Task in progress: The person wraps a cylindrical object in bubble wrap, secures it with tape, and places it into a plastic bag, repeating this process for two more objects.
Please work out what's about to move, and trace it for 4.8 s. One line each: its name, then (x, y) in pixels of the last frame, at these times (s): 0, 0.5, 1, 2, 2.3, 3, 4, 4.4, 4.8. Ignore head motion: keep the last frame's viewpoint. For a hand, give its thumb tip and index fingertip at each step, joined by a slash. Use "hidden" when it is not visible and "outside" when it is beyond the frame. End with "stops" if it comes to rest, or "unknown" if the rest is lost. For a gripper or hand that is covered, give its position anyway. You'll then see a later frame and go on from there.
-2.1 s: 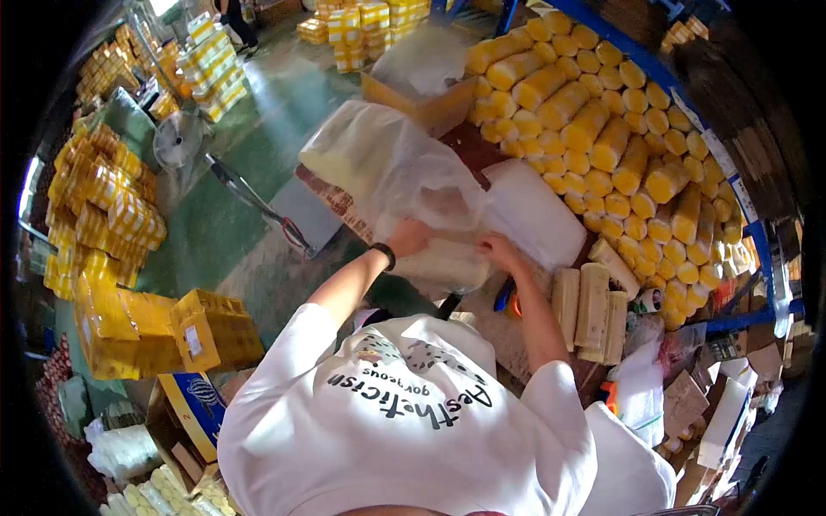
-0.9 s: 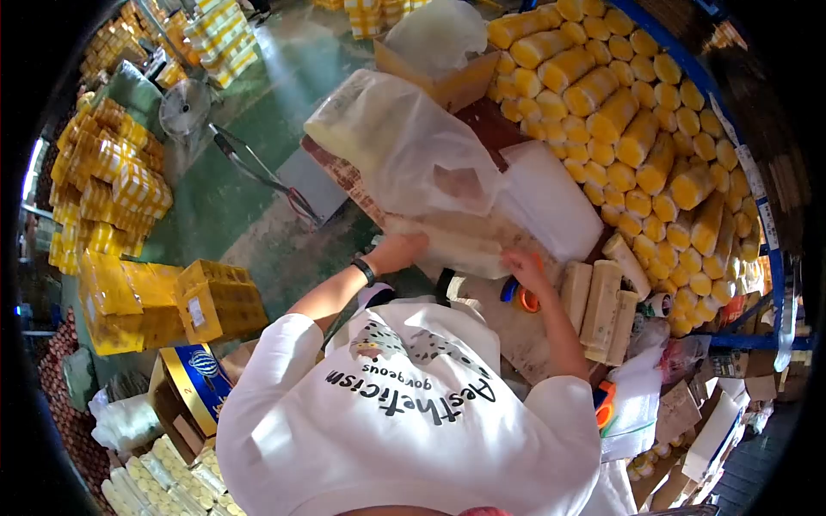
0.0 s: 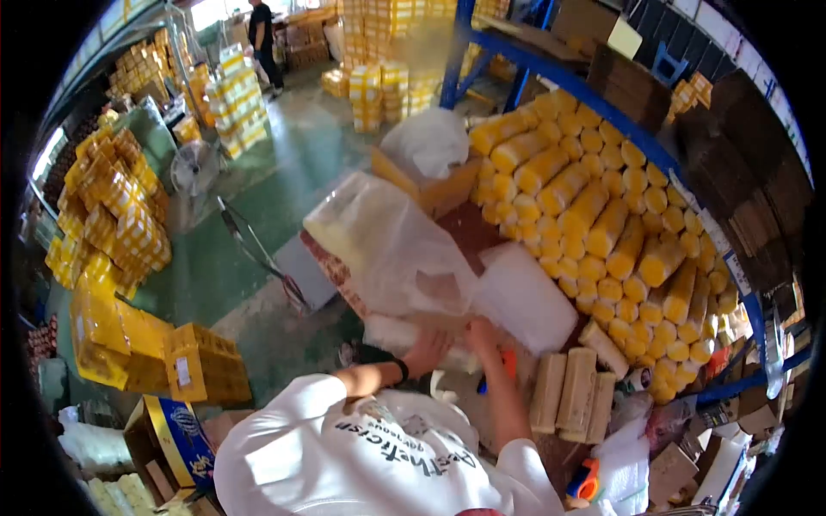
pale cylindrical roll: (416, 342) (405, 337) (408, 332) (422, 362) (432, 375) (448, 333) stops
orange and blue tape dispenser: (503, 368) (503, 368) (503, 368) (503, 368) (503, 368) (504, 367) (432, 368) (406, 388) (401, 374)
left hand: (434, 363)/(448, 340) (437, 362)/(446, 339) (445, 346)/(455, 329) (450, 350)/(469, 337) (434, 368)/(453, 353) (429, 350)/(445, 333) (440, 362)/(440, 343) (405, 372)/(408, 366) (392, 345)/(395, 342)
right hand: (468, 328)/(470, 324) (375, 315)/(381, 285) (429, 278)/(432, 271) (428, 359)/(437, 353) (436, 369)/(448, 351) (490, 383)/(502, 384) (432, 392)/(446, 374) (404, 412)/(411, 379) (401, 399)/(413, 371)

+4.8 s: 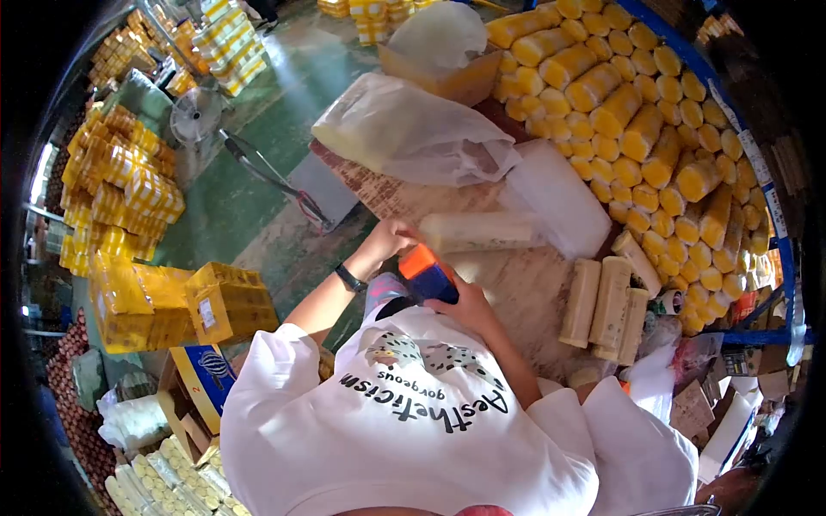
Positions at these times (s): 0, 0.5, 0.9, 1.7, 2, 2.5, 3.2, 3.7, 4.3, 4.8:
pale cylindrical roll: (480, 232) (480, 232) (480, 232) (492, 227) (491, 227) (485, 211) (483, 213) (482, 200) (484, 192) (496, 206)
orange and blue tape dispenser: (427, 273) (463, 258) (465, 275) (458, 275) (456, 273) (455, 247) (455, 272) (460, 290) (457, 271) (459, 269)
clear bubble wrap sheet: (484, 231) (484, 231) (484, 231) (497, 226) (496, 226) (489, 210) (488, 212) (487, 200) (488, 192) (501, 206)
left hand: (416, 243)/(419, 240) (452, 174)/(452, 173) (456, 206)/(458, 205) (435, 232)/(455, 208) (437, 256)/(458, 214) (440, 232)/(453, 195) (441, 233)/(452, 199) (442, 217)/(458, 188) (450, 205)/(465, 196) (468, 227)/(480, 185)
right hand: (428, 305)/(440, 272) (452, 274)/(459, 274) (456, 292)/(462, 297) (452, 279)/(456, 298) (451, 275)/(457, 294) (452, 251)/(453, 271) (447, 282)/(454, 295) (455, 296)/(457, 316) (452, 270)/(457, 296) (450, 271)/(457, 296)

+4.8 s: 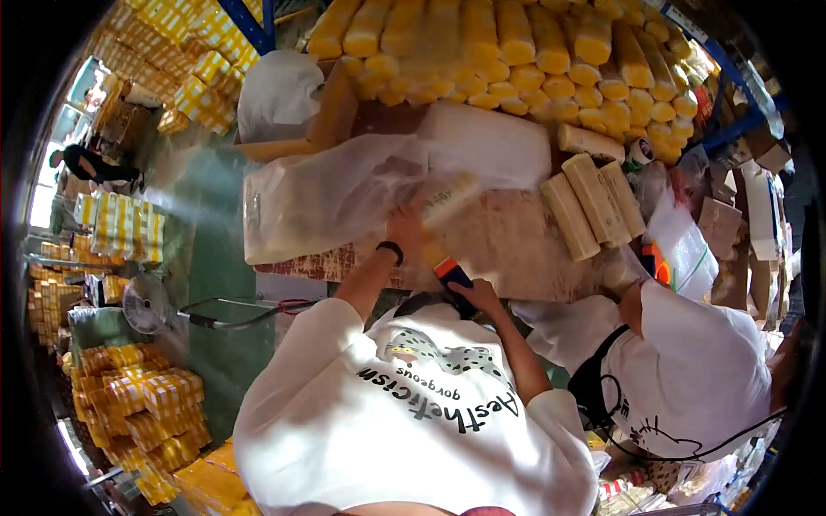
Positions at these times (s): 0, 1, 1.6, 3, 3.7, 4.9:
pale cylindrical roll: (443, 204) (430, 228) (407, 213) (412, 211) (474, 237) (444, 225)
orange and blue tape dispenser: (454, 280) (459, 277) (424, 255) (475, 273) (522, 265) (494, 259)
clear bubble wrap sheet: (447, 201) (433, 223) (410, 208) (415, 207) (476, 231) (447, 221)
left hand: (434, 238)/(416, 195) (423, 247)/(408, 223) (404, 237)/(383, 218) (410, 239)/(386, 210) (470, 274)/(448, 234) (474, 246)/(480, 230)
right hand: (449, 287)/(469, 297) (452, 281)/(472, 282) (415, 259)/(437, 260) (471, 272)/(487, 284) (522, 265)/(524, 280) (503, 276)/(506, 254)

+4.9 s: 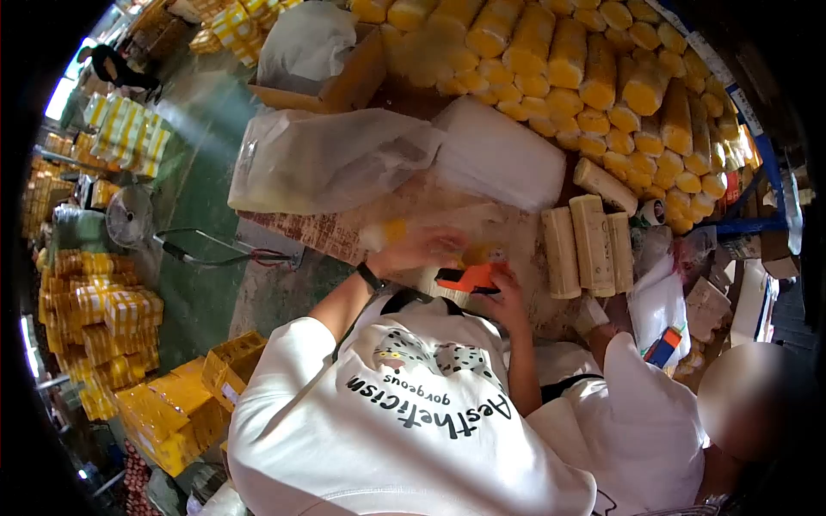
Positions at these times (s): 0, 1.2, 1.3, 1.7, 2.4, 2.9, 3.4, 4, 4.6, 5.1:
pale cylindrical roll: (429, 228) (445, 231) (441, 235) (427, 219) (434, 215) (422, 232) (414, 221) (395, 217) (393, 212) (394, 205)
orange and blue tape dispenser: (470, 276) (462, 265) (459, 270) (457, 244) (463, 264) (454, 244) (457, 258) (439, 230) (431, 232) (504, 260)
clear bubble wrap sheet: (432, 226) (448, 231) (444, 234) (430, 218) (438, 215) (426, 230) (419, 219) (399, 214) (397, 210) (398, 203)
left hand: (452, 260)/(463, 244) (452, 212)/(452, 205) (449, 211)/(449, 192) (427, 250)/(432, 211) (432, 243)/(432, 199) (424, 262)/(420, 219) (418, 244)/(414, 200) (403, 241)/(392, 202) (398, 235)/(384, 192) (425, 211)/(411, 172)
right hand: (474, 295)/(484, 274) (464, 269)/(471, 284) (461, 272)/(467, 289) (458, 246)/(465, 262) (466, 267)/(474, 279) (457, 245)/(469, 264) (455, 255)/(466, 274) (440, 230)/(458, 245) (428, 229)/(435, 216) (501, 263)/(514, 276)

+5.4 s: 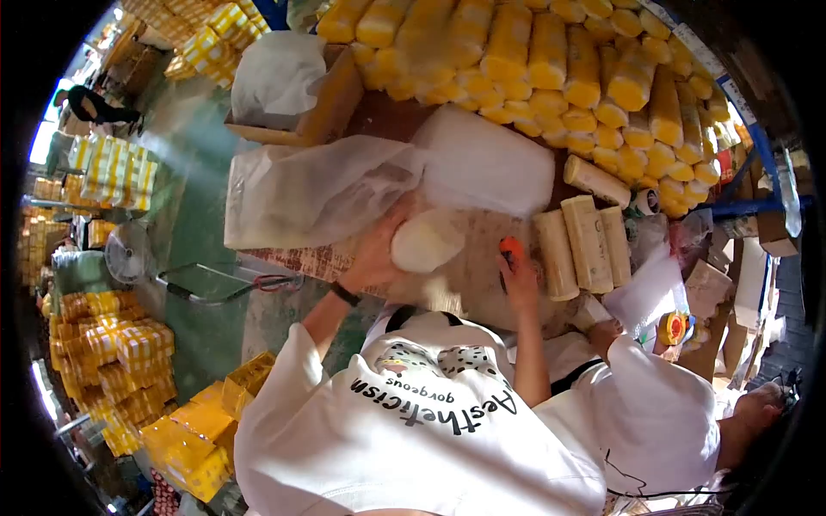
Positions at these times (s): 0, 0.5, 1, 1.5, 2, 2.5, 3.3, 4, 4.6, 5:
pale cylindrical roll: (426, 243) (405, 263) (418, 290) (431, 295) (435, 286) (435, 282) (403, 293) (421, 287) stops
clear bubble wrap sheet: (429, 241) (406, 257) (418, 280) (431, 285) (435, 278) (435, 275) (405, 286) (422, 277) stops
left hand: (418, 264)/(408, 212) (406, 297)/(390, 249) (399, 297)/(393, 299) (405, 287)/(405, 288) (439, 297)/(414, 272) (424, 289)/(412, 280) (396, 263)/(394, 251) (399, 300)/(410, 284) (413, 280)/(398, 263) (420, 285)/(417, 272)
right hand: (499, 262)/(511, 257) (416, 271)/(425, 247) (452, 295)/(455, 277) (464, 297)/(472, 276) (454, 286)/(465, 272) (442, 294)/(445, 286) (421, 304)/(424, 303) (436, 260)/(428, 249) (450, 265)/(448, 254) (433, 293)/(432, 287)

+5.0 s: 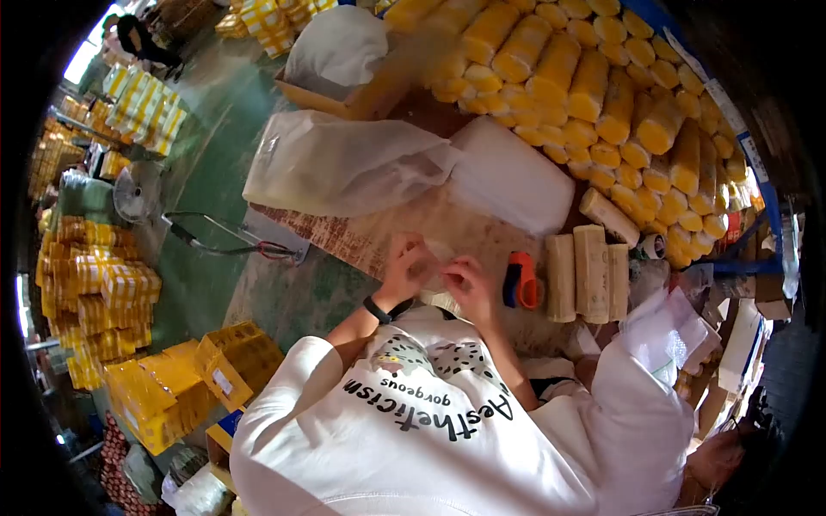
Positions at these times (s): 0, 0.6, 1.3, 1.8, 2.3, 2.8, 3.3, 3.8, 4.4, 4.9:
orange and blue tape dispenser: (520, 280) (519, 272) (501, 226) (430, 238) (506, 205) (497, 260) stops
strip of yellow tape: hidden hidden hidden (391, 177) (498, 269) (455, 204) (457, 203) (524, 252) (452, 339) (461, 306)
left hand: (433, 268)/(434, 254) (438, 300)/(440, 279) (447, 246)/(467, 217) (379, 159)/(377, 158) (441, 282)/(446, 283) (442, 193)/(442, 187) (415, 203)/(422, 179) (433, 284)/(442, 231) (427, 270)/(431, 267) (432, 304)/(435, 277)
right hand: (445, 277)/(445, 270) (505, 286)/(522, 287) (500, 259)/(505, 243) (440, 272)/(465, 240) (506, 211)/(525, 219) (493, 226)/(511, 182) (487, 236)/(499, 231) (544, 268)/(542, 260) (454, 318)/(452, 307) (461, 296)/(452, 284)

